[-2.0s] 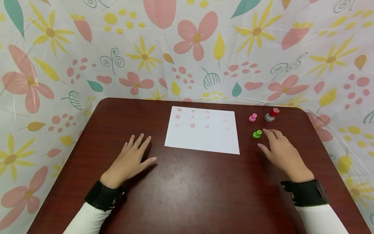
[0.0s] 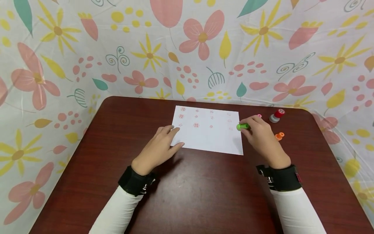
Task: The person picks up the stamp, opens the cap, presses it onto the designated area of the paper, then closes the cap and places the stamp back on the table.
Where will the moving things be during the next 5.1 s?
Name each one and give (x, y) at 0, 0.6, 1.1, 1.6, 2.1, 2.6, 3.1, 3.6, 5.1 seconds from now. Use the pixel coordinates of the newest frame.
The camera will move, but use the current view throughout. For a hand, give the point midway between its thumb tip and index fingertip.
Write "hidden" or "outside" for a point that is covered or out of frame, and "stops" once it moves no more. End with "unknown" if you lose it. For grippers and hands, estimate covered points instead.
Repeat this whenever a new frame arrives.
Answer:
green stamp: (244, 127) (219, 120) (209, 122) (204, 123) (201, 124) (200, 123) (202, 122) (186, 127) (176, 134)
green stamp cap: (238, 127) (213, 121) (203, 122) (198, 123) (196, 124) (194, 122) (185, 118) (166, 110) (162, 109)
left hand: (186, 137) (198, 127) (207, 126) (206, 124) (203, 125) (201, 123) (191, 118) (173, 110) (168, 109)
right hand: (246, 128) (222, 122) (212, 124) (207, 126) (204, 125) (203, 124) (204, 124) (189, 129) (182, 133)

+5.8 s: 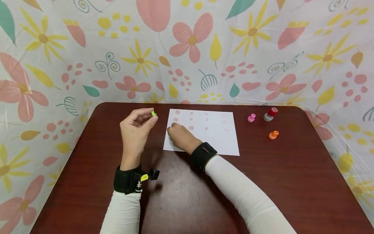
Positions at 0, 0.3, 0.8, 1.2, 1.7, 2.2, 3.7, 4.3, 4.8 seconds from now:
green stamp: hidden hidden hidden hidden (176, 128) (186, 127) (189, 128) (187, 129) (173, 124)
green stamp cap: (153, 113) (153, 114) (153, 114) (151, 113) (151, 113) (159, 116) (183, 129) (183, 131) (171, 126)
left hand: (160, 114) (160, 113) (159, 114) (158, 113) (158, 113) (167, 116) (191, 128) (193, 128) (181, 125)
right hand: (177, 136) (177, 136) (177, 136) (177, 136) (178, 129) (188, 129) (193, 130) (193, 129) (198, 124)

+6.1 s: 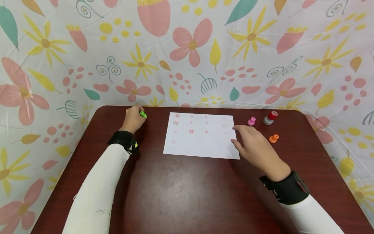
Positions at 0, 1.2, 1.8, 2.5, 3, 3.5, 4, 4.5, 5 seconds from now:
pink stamp: (251, 122) (251, 122) (251, 122) (250, 122) (250, 124) (250, 123) (239, 119) (227, 122) (214, 124)
pink stamp cap: (250, 124) (250, 124) (250, 124) (249, 124) (250, 125) (250, 124) (235, 119) (222, 122) (208, 124)
left hand: (150, 114) (147, 113) (154, 117) (168, 142) (171, 148) (171, 146) (186, 134) (201, 126) (212, 125)
right hand: (239, 135) (253, 125) (258, 119) (255, 122) (256, 124) (256, 123) (242, 119) (229, 123) (216, 125)

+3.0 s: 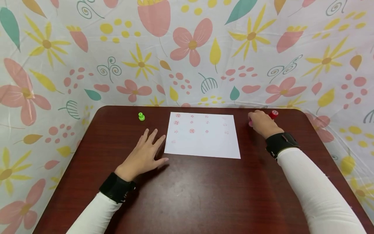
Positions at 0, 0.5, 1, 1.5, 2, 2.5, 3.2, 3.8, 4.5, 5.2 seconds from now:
pink stamp: (251, 123) (251, 122) (239, 118) (227, 120) (213, 123) (208, 125) (207, 127) (195, 135) (192, 137) (190, 139)
pink stamp cap: (250, 124) (250, 123) (236, 118) (222, 121) (208, 123) (202, 124) (189, 121) (181, 118) stops
left hand: (171, 148) (172, 145) (186, 133) (202, 125) (212, 125) (211, 125) (197, 121) (188, 118) stops
right hand: (256, 124) (256, 122) (243, 118) (229, 122) (217, 125) (213, 127) (209, 130) (197, 136) (196, 138) (197, 139)

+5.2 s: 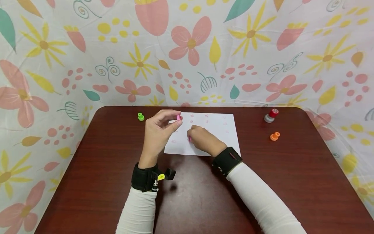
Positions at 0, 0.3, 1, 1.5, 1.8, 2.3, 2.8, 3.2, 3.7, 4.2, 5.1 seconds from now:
pink stamp: (190, 139) (190, 139) (191, 137) (192, 135) (200, 129) (204, 125) (200, 124) (200, 125) (196, 125) (187, 118) (161, 110)
pink stamp cap: (179, 118) (177, 118) (177, 118) (175, 116) (179, 118) (189, 123) (194, 124) (195, 125) (191, 125) (184, 119) hidden
left hand: (187, 118) (185, 118) (185, 118) (183, 117) (186, 118) (197, 123) (202, 125) (203, 125) (201, 125) (195, 118) (169, 113)
right hand: (197, 139) (197, 139) (196, 138) (197, 136) (203, 131) (207, 128) (206, 127) (206, 127) (202, 126) (206, 123) (212, 126)

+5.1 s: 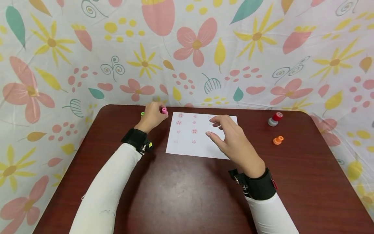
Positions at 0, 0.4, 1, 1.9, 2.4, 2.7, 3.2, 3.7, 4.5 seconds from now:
orange stamp: (278, 140) (278, 140) (278, 140) (278, 140) (278, 140) (276, 141) (276, 139) (264, 131) (234, 124)
left hand: (172, 113) (172, 116) (172, 115) (182, 123) (190, 138) (193, 144) (194, 146) (195, 138) (205, 125)
right hand: (215, 128) (221, 128) (223, 129) (265, 128) (279, 136) (282, 140) (281, 139) (268, 132) (238, 125)

